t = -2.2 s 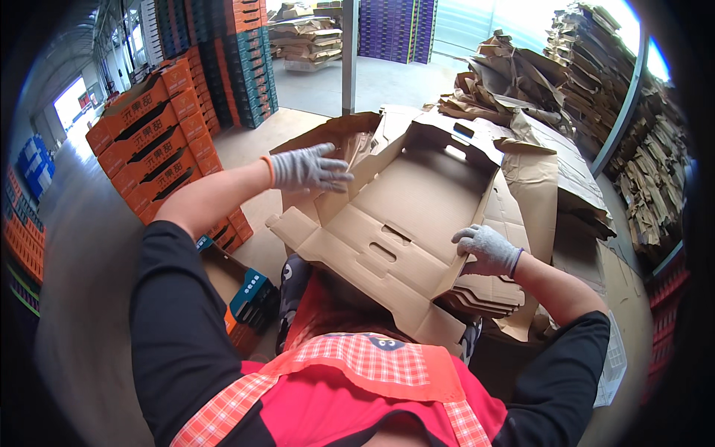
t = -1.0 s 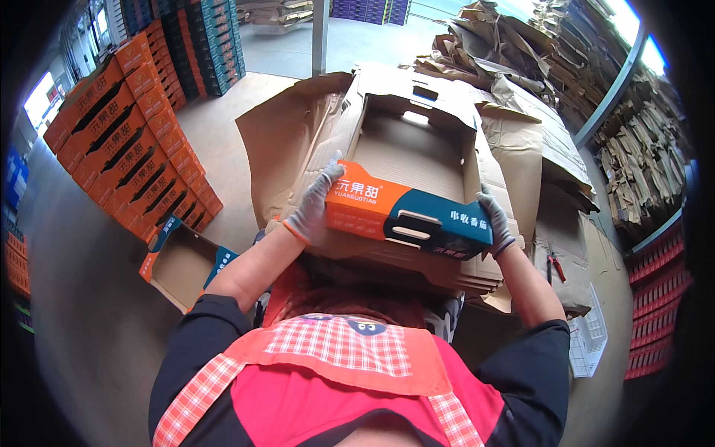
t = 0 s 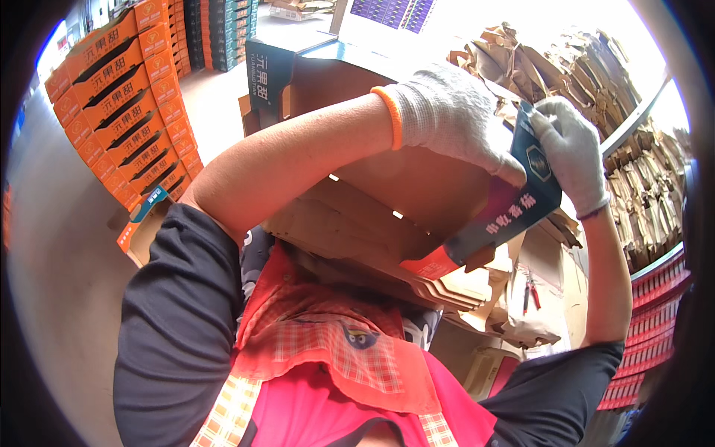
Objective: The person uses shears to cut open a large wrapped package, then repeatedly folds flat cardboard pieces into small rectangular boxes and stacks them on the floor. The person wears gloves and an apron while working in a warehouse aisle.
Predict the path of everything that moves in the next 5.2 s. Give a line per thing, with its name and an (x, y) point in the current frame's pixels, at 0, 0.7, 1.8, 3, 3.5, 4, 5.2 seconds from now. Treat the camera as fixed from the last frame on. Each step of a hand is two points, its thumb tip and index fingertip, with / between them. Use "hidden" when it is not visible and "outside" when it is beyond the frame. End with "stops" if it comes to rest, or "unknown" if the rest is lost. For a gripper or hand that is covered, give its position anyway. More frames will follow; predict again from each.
orange and teal cardboard box: (402, 168) (391, 194) (520, 162) (198, 170) (148, 236) (150, 227) (150, 227)
orange and teal cardboard box: (346, 240) (346, 240) (346, 240) (346, 240) (346, 240) (346, 240) (407, 171)
left hand: (512, 194)/(492, 140) (512, 170)/(502, 124) (536, 259)/(541, 146) (232, 266)/(205, 253) (231, 274)/(222, 270) (231, 222)/(232, 226) (319, 130)/(327, 131)
right hand: (533, 105)/(538, 111) (484, 113)/(486, 107) (552, 168)/(545, 152) (282, 218)/(257, 170) (208, 263)/(188, 244) (242, 201)/(224, 180) (479, 213)/(482, 220)

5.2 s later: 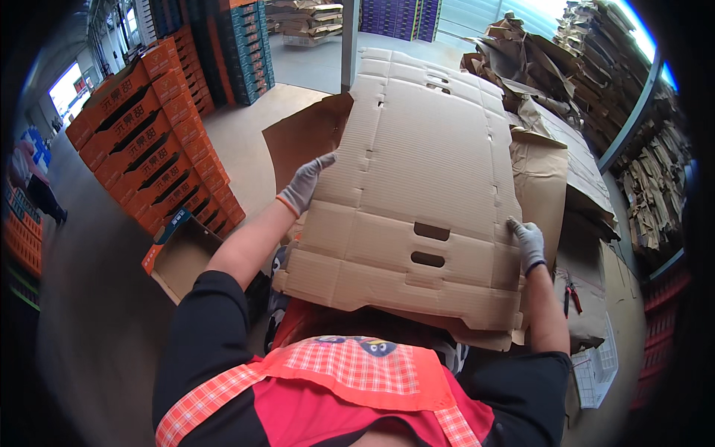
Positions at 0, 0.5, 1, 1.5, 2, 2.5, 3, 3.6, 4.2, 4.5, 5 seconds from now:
orange and teal cardboard box: (419, 190) (419, 224) (420, 221) (411, 259) (416, 228) (385, 186) (331, 219) (320, 189) (402, 172) (424, 203) (451, 119)
left hand: (336, 157)/(346, 157) (408, 193)/(388, 164) (373, 216)/(350, 209) (360, 367)/(338, 351) (352, 236)/(341, 202) (416, 289)/(431, 277) (488, 220)/(456, 145) (493, 191)/(450, 142) (329, 331)/(335, 206) (421, 276)/(442, 191) (555, 270)/(534, 145)
right hand: (509, 220)/(513, 227) (441, 227)/(454, 202) (498, 240)/(504, 227) (479, 382)/(476, 366) (490, 249)/(495, 215) (527, 139)/(487, 60) (464, 91)/(457, 77) (489, 106)/(490, 106) (505, 93)/(495, 74) (491, 215)/(482, 216) (539, 182)/(540, 158)

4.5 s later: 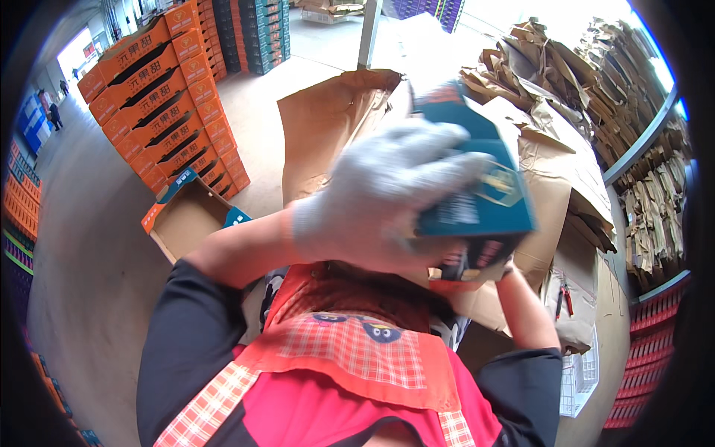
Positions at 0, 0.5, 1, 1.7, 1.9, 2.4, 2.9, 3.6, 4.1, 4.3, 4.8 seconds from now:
orange and teal cardboard box: (458, 168) (508, 118) (472, 116) (421, 176) (407, 200) (447, 207) (408, 202) (479, 140) (410, 172) (410, 164) (393, 163)
left hand: (444, 241)/(475, 158) (563, 254)/(557, 131) (520, 273)/(519, 184) (326, 197)/(345, 165) (323, 183)/(360, 168) (388, 218)/(375, 202) (347, 212)/(367, 186) (422, 237)/(435, 244) (526, 192)/(482, 133) (534, 194)/(515, 126) (522, 203)/(490, 133)
right hand: (498, 204)/(490, 204) (555, 170)/(556, 150) (447, 143)/(438, 113) (479, 178)/(482, 173) (491, 252)/(483, 219) (517, 224)/(524, 216) (492, 270)/(488, 228) (570, 151)/(548, 94) (511, 85)/(511, 69) (552, 96)/(551, 104) (511, 99)/(513, 106)

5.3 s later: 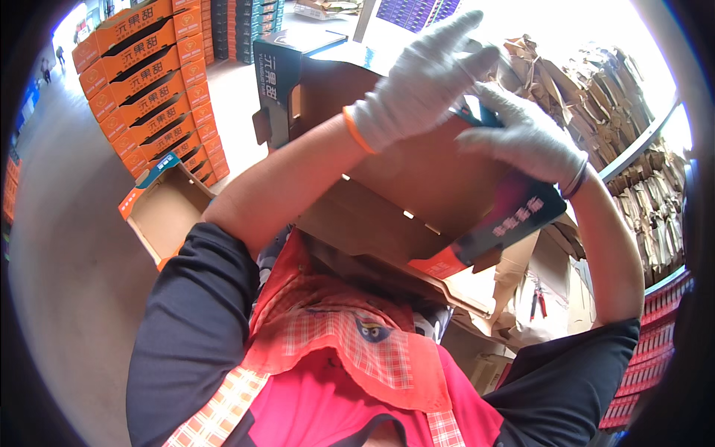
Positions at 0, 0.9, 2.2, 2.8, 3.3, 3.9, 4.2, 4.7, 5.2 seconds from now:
orange and teal cardboard box: (408, 168) (517, 154) (343, 146) (157, 199) (162, 196) stops
orange and teal cardboard box: (390, 160) (390, 160) (390, 160) (390, 160) (390, 160) (417, 178) (413, 194) (419, 199) (441, 200)
left hand: (505, 100)/(500, 46) (557, 239)/(577, 152) (233, 249)/(205, 229) (239, 257)/(227, 255) (267, 213)/(261, 223) (374, 139)/(359, 138) (361, 149)/(359, 154) (356, 155)/(367, 128) (397, 174)/(362, 163)
right hand: (481, 115)/(471, 84) (580, 163)/(575, 147) (381, 222)/(373, 162) (213, 232)/(185, 208) (268, 204)/(245, 177) (482, 208)/(497, 205) (504, 220)/(493, 217) (498, 216)/(492, 197) (510, 232)/(516, 213)

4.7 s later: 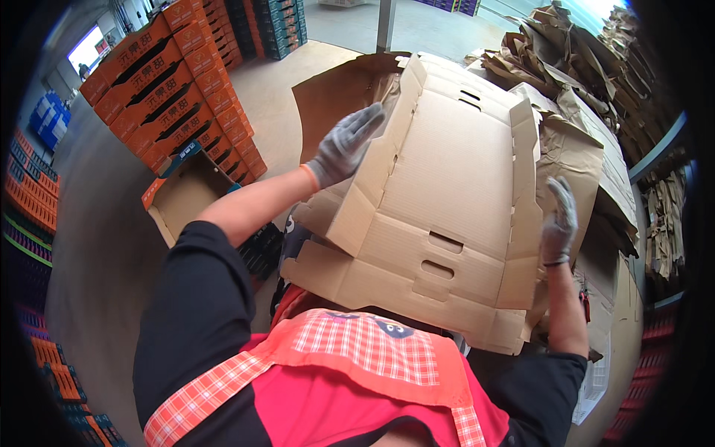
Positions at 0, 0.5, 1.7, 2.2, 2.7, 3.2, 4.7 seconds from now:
orange and teal cardboard box: (447, 196) (463, 202) (507, 144) (433, 156) (416, 154) (412, 151) (500, 121)
left hand: (376, 150)/(384, 119) (409, 173)/(368, 164) (422, 225)/(448, 224) (540, 217)/(494, 136) (557, 190)/(537, 122) (528, 28)/(530, 23) (551, 282)/(543, 155)
right hand: (540, 211)/(533, 189) (549, 235)/(556, 214) (614, 152)/(590, 93) (534, 82)/(533, 74) (584, 111)/(592, 132) (515, 135)/(511, 79) (515, 146)/(505, 134)

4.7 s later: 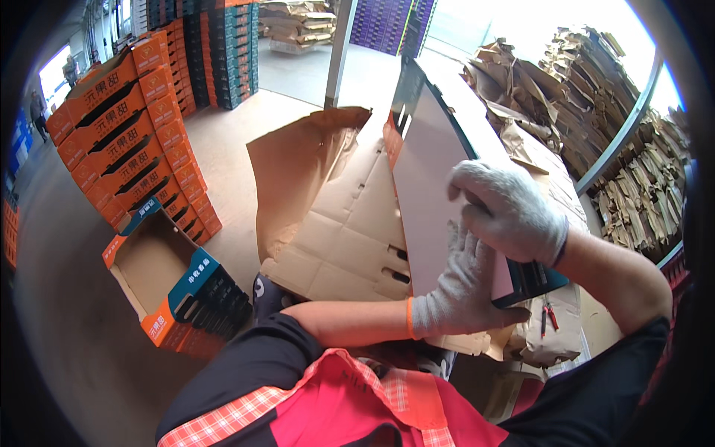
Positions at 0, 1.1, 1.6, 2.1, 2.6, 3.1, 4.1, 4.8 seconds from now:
orange and teal cardboard box: (458, 184) (381, 243) (388, 272) (391, 232) (435, 174) (355, 212) (357, 216) (456, 196)
left hand: (515, 312)/(498, 212) (301, 270)/(335, 236) (354, 313)/(314, 299) (304, 246)/(310, 219) (382, 284)/(393, 275) (478, 241)/(441, 161) (456, 104)/(444, 71) (531, 275)/(540, 219)
right hand: (475, 211)/(467, 202) (469, 301)/(451, 286) (474, 277)/(482, 271) (451, 278)/(458, 239) (556, 190)/(522, 135) (465, 122)/(461, 111) (441, 189)/(423, 141) (550, 160)/(539, 155)

